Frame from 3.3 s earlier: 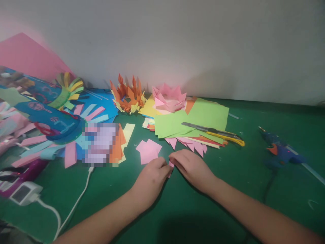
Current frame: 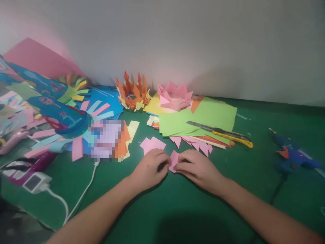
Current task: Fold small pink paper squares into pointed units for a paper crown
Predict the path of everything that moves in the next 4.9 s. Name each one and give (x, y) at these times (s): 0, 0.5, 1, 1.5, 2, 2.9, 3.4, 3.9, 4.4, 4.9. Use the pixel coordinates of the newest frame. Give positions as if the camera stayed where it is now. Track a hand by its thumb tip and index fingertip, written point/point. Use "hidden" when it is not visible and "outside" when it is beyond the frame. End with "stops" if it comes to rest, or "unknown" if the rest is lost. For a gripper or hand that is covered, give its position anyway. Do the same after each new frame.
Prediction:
small pink paper square: (173, 162) (173, 160) (173, 160) (173, 160) (173, 160) (175, 160) (176, 165) stops
right hand: (188, 171)/(184, 173) (185, 170)/(185, 173) (185, 167)/(188, 171) (186, 167)/(188, 171) (186, 167)/(189, 170) (195, 161)/(188, 162) (189, 162)/(182, 156) (187, 159)/(183, 159) stops

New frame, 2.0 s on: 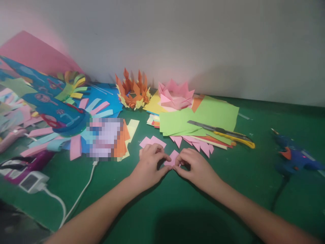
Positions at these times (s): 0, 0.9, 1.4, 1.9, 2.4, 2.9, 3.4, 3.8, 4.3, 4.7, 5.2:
small pink paper square: (173, 160) (175, 160) (177, 165) stops
left hand: (181, 168)/(180, 164) (181, 168)/(182, 167) (178, 166)/(184, 167) (177, 169)/(186, 170) (177, 170)/(187, 168) (178, 169)/(186, 170) (176, 169)/(186, 169) (177, 169)/(186, 169) (176, 168)/(186, 169) (176, 168)/(186, 169) (176, 168)/(187, 167)
right hand: (186, 167)/(189, 170) (196, 161)/(189, 163) (190, 162)/(182, 156) (187, 159)/(184, 159) (188, 159)/(185, 159) (188, 159)/(185, 161) (188, 161)/(184, 165) (188, 161)/(184, 164) (189, 164)/(185, 166) (193, 164)/(185, 163) (196, 160)/(188, 160)

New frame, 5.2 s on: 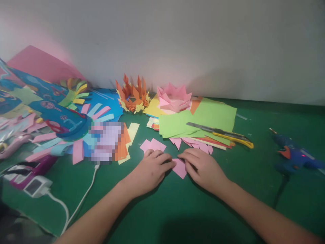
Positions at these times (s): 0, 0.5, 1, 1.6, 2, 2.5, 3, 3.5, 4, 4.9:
right hand: (196, 162)/(189, 162) (190, 163)/(188, 165) (191, 165)/(188, 165) (191, 163)/(189, 165) (191, 163)/(188, 164) (191, 164)/(191, 169) (190, 168)/(188, 170) (191, 167)/(187, 168) (192, 168)/(190, 170) (194, 170)/(191, 171)

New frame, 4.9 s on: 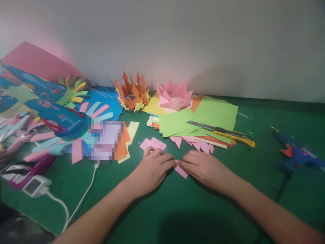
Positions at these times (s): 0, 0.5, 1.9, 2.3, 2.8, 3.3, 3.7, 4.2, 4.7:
small pink paper square: (180, 169) (181, 168) (178, 164) stops
left hand: (175, 168)/(187, 168) (176, 169)/(187, 169) (180, 173)/(187, 178) (179, 171)/(188, 177) (178, 171)/(188, 177) (179, 172)/(188, 178) (178, 172)/(189, 177) (180, 174)/(187, 178) (179, 174)/(186, 180)
right hand: (194, 169)/(191, 170) (197, 168)/(205, 174) (194, 170)/(190, 173) (193, 169)/(190, 173) (193, 167)/(193, 170) (195, 168)/(192, 170) (194, 168)/(192, 170) (194, 167)/(192, 170) (199, 164)/(194, 165)

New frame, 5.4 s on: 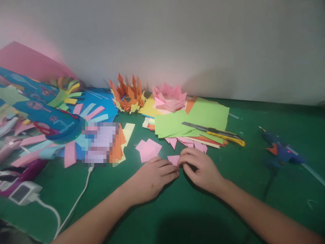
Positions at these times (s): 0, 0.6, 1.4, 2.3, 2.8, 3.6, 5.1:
right hand: (195, 163)/(189, 169) (193, 161)/(185, 160) (189, 162)/(189, 166) (188, 164)/(185, 166) (188, 163)/(185, 167) (191, 164)/(185, 165) (195, 166)/(192, 170)

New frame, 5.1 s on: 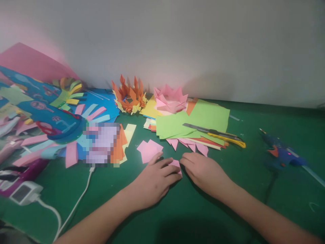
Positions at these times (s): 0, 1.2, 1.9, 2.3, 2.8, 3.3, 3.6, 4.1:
left hand: (183, 184)/(193, 180) (175, 172)/(186, 174) (176, 173)/(187, 176) (175, 173)/(186, 176) (176, 174)/(187, 176) (178, 177)/(187, 177) (172, 171)/(182, 176) (174, 171)/(183, 176)
right hand: (197, 167)/(193, 171) (189, 172)/(186, 173) (190, 169)/(189, 173) (190, 168)/(190, 172) (191, 169)/(191, 171) (191, 166)/(187, 170) (187, 172)/(183, 173) (185, 171)/(184, 173)

